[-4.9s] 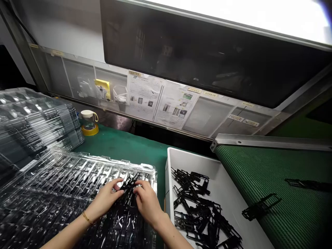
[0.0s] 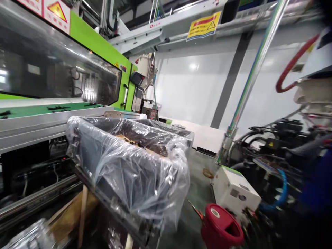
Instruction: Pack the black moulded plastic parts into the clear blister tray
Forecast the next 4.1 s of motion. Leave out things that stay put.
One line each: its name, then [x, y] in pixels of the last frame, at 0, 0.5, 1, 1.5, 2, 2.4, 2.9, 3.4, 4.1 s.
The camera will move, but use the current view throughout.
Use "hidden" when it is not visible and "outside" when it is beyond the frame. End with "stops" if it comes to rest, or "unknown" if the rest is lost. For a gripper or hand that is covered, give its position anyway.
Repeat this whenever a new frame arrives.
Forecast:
large bunch of black moulded plastic parts: hidden [149, 132] [130, 139] [132, 135] [127, 125] [130, 124] [131, 124] [133, 121] [139, 117]

